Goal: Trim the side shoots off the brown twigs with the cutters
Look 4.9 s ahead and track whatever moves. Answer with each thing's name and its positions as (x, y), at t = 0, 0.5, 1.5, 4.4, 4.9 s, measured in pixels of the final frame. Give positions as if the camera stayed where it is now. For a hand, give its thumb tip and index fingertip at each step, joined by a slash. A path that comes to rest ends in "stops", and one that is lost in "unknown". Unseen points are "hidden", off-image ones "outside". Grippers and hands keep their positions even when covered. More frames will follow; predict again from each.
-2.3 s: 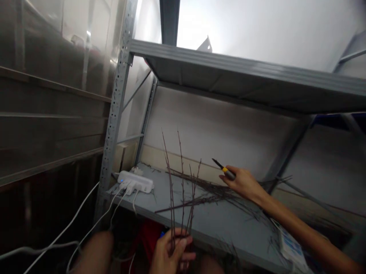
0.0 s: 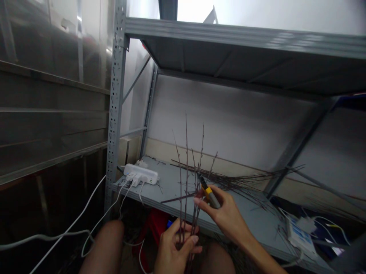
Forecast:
yellow and grey cutters: (208, 191) (217, 184) (234, 171) (250, 132) (251, 133)
small bunch of brown twigs: (190, 202) (193, 191) (212, 178) hidden hidden
left hand: (200, 233)/(196, 230) (200, 216)/(200, 217) (217, 190)/(213, 197) unknown
right hand: (196, 197)/(200, 197) (204, 188)/(206, 189) (235, 177)/(237, 170) (243, 140)/(247, 138) (244, 138)/(251, 140)

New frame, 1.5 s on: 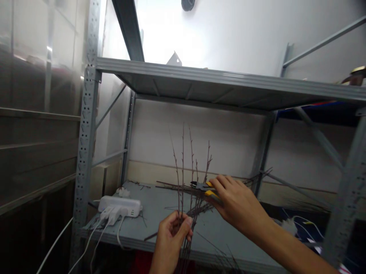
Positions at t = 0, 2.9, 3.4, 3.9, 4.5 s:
yellow and grey cutters: (208, 190) (216, 150) (216, 151) (208, 158) (199, 250)
small bunch of brown twigs: (188, 202) hidden hidden (181, 210) (184, 212)
right hand: (210, 196)/(210, 188) (211, 159)/(215, 155) (212, 157)/(218, 157) (203, 164)/(208, 166) (178, 257)/(184, 252)

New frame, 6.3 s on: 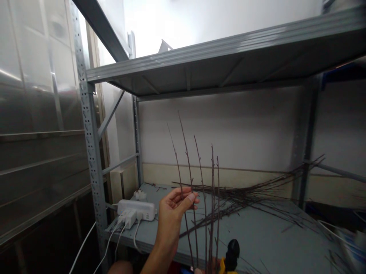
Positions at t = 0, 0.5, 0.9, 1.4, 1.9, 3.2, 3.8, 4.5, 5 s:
yellow and grey cutters: hidden (229, 226) (210, 187) (207, 187) (206, 163) (216, 173) (216, 168) (228, 145) (229, 142)
small bunch of brown twigs: (201, 207) (188, 201) (185, 204) (184, 199) (190, 199) (178, 185) (175, 185) (175, 187) (173, 188)
left hand: (193, 194)/(190, 190) (187, 189)/(190, 185) (187, 192)/(191, 187) (181, 192)/(186, 189) (191, 197)/(195, 199) (191, 180)/(193, 182) (189, 182)/(191, 184) stops

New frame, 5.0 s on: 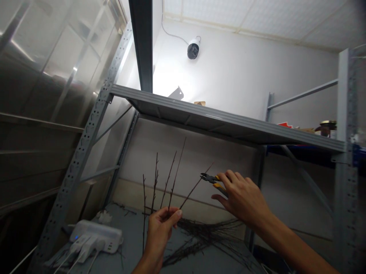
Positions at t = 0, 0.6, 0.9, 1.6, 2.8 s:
yellow and grey cutters: (215, 181) (224, 182) (221, 182) (219, 182) (202, 201)
small bunch of brown twigs: (164, 212) (162, 212) (163, 214) (162, 214) (173, 219)
left hand: (181, 210)/(179, 212) (177, 211)/(176, 213) (179, 213)/(177, 215) (178, 214)/(176, 216) (181, 213)/(186, 206)
right hand: (217, 192)/(220, 181) (214, 191)/(220, 187) (212, 191)/(217, 188) (210, 190)/(215, 190) (204, 208)/(206, 200)

